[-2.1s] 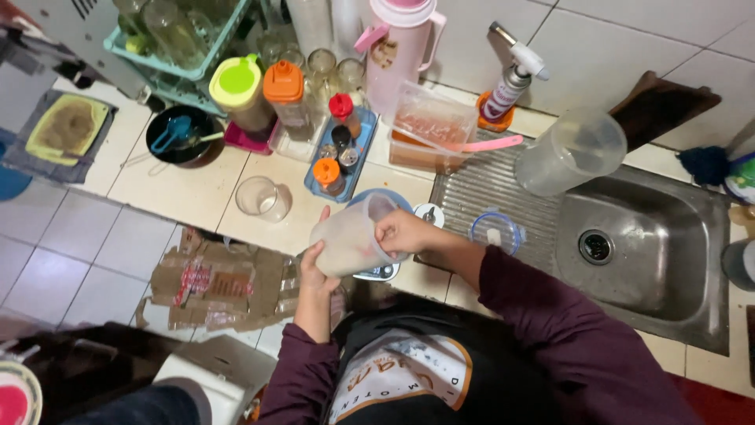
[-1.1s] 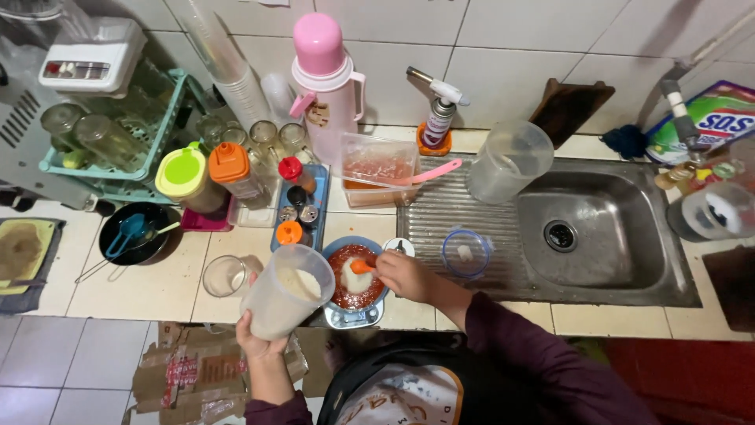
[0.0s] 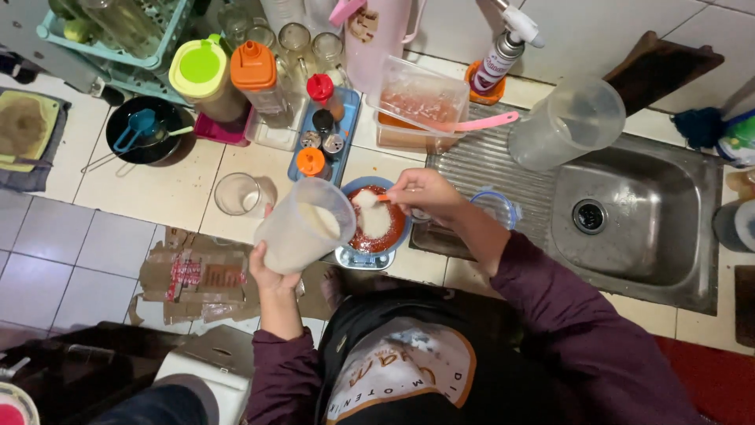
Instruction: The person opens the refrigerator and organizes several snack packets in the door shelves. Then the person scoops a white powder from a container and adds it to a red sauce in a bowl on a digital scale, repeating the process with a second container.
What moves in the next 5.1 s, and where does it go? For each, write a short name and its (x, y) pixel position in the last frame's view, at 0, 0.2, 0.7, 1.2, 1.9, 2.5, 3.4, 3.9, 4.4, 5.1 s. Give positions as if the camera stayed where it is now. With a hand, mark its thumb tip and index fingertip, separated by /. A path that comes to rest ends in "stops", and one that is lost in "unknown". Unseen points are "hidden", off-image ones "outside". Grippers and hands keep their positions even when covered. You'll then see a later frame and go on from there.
large clear plastic container of white powder: (304, 226) (293, 230) (317, 230) (338, 223) (290, 242) (304, 250) (331, 244) (389, 234) (435, 230) (461, 237)
orange measuring scoop: (376, 198) (384, 194) (358, 204) (357, 235) (385, 185) (390, 177) (418, 241) stops
clear round lid with blue rim: (493, 211) (493, 211) (493, 211) (493, 211) (493, 211) (493, 211) (493, 211) (493, 211) (481, 218) (500, 252)
left hand: (256, 236)/(274, 206) (243, 247)/(261, 214) (270, 243)/(280, 208) (299, 235)/(301, 196) (240, 263)/(258, 227) (257, 266)/(278, 233) (282, 262)/(306, 233) (341, 236)/(366, 221) (390, 218)/(416, 214) (410, 212)/(448, 208)
right hand: (388, 197)/(389, 195) (396, 200)/(397, 194) (384, 217)/(383, 216) (362, 235)/(363, 233) (398, 197)/(403, 192) (410, 189)/(414, 186) (368, 235)/(362, 220) (584, 205)/(593, 189) (465, 245)/(471, 239) (534, 216)/(526, 207)

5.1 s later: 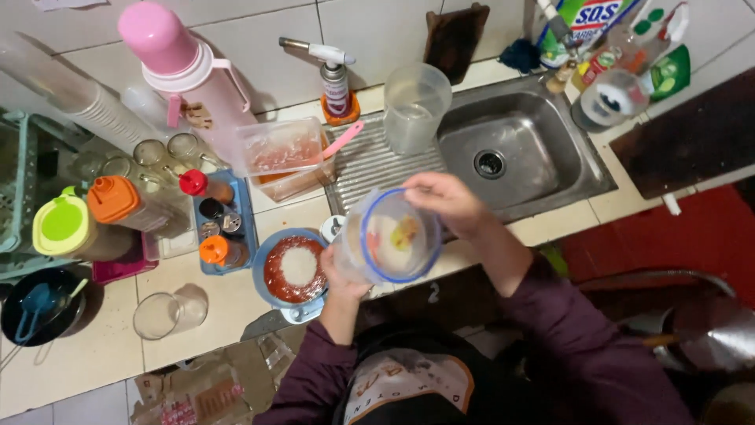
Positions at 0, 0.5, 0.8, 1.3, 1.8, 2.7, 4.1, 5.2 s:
large clear plastic container of white powder: (382, 238) (353, 293) (383, 330) outside outside hidden hidden hidden
clear round lid with blue rim: (401, 235) (344, 327) (402, 383) outside hidden hidden hidden hidden
left hand: (327, 242)/(361, 221) (301, 284)/(338, 272) (353, 301)/(385, 291) outside outside unknown
right hand: (410, 192)/(403, 188) (363, 274)/(338, 260) (371, 407)/(409, 308) outside outside unknown

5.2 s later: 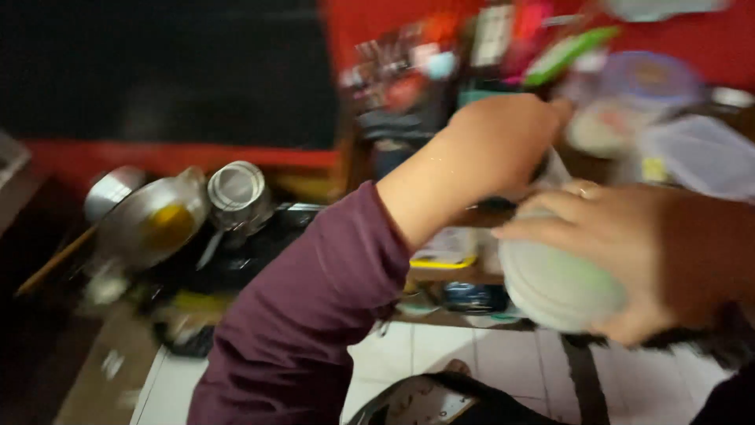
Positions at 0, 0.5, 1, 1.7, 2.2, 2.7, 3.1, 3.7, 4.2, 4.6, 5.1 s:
small translucent tub of white powder: (559, 272) (253, 322) (21, 337) outside outside outside outside outside outside outside outside
small translucent white lid: (562, 276) (241, 330) outside outside outside outside outside outside outside outside outside
small shaker bottle with black cap: (547, 171) (47, 370) outside outside outside outside stops
left hand: (522, 183)/(550, 128) (95, 333)/(63, 286) outside outside outside outside outside outside outside outside outside
right hand: (602, 331)/(497, 238) (280, 355)/(150, 345) (2, 352)/outside outside outside outside outside outside outside outside outside

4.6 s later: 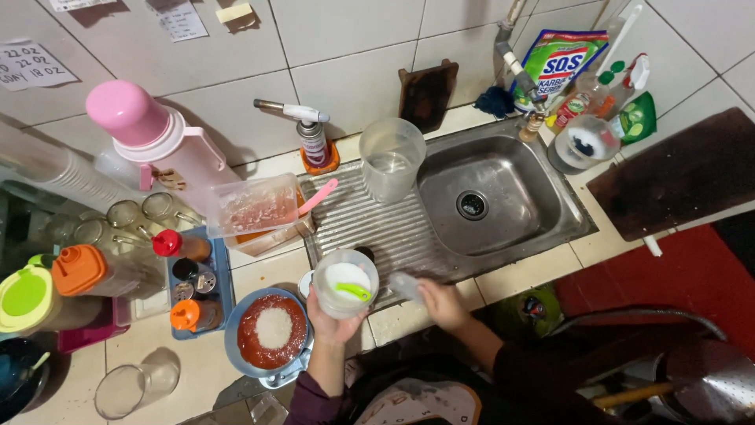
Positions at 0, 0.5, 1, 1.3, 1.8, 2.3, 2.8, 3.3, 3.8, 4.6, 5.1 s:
small translucent tub of white powder: (346, 284) (355, 291) (384, 278) (389, 259) (391, 249) (395, 254) (399, 253) (409, 254) (415, 253) (379, 264) (319, 296)
small translucent white lid: (406, 287) (403, 306) stops
lime green plastic spoon: (353, 290) (353, 290) (353, 290) (353, 290) (353, 290) (412, 242) (412, 243) (433, 237) (440, 240) (403, 255) (333, 301)
left hand: (310, 279)/(346, 267) (313, 275)/(354, 265) (342, 264)/(376, 245) (351, 254)/(373, 223) (353, 256)/(365, 208) (364, 247)/(381, 221) (364, 256)/(370, 223) (372, 251)/(388, 225) (386, 258)/(387, 223) (343, 260)/(367, 239) (276, 293)/(306, 270)
right hand: (420, 288)/(418, 282) (415, 294)/(416, 288) (425, 250)/(416, 241) (420, 235)/(413, 229) (422, 228)/(415, 224) (417, 252)/(422, 246) (420, 255)/(426, 246) (431, 245)/(434, 241) (443, 242)/(448, 242) (418, 253)/(425, 253) (358, 290)/(367, 289)

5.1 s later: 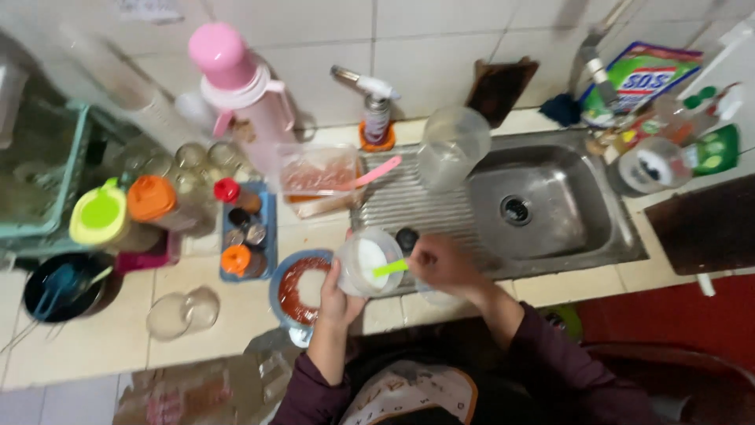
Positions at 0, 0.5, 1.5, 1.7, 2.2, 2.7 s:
small translucent tub of white powder: (368, 263) (295, 291) (301, 301) (304, 302) (267, 311) (350, 294)
lime green plastic spoon: (390, 268) (335, 281) (319, 297) (327, 300) (340, 273) (351, 295)
left hand: (330, 252)/(359, 237) (252, 291)/(278, 269) (268, 298)/(284, 272) (268, 293)/(292, 275) (226, 315)/(256, 294) (315, 285)/(349, 275)
right hand: (411, 263)/(419, 264) (355, 267)/(359, 275) (335, 295)/(344, 298) (341, 295)/(348, 298) (354, 280)/(364, 281) (395, 287)/(390, 274)

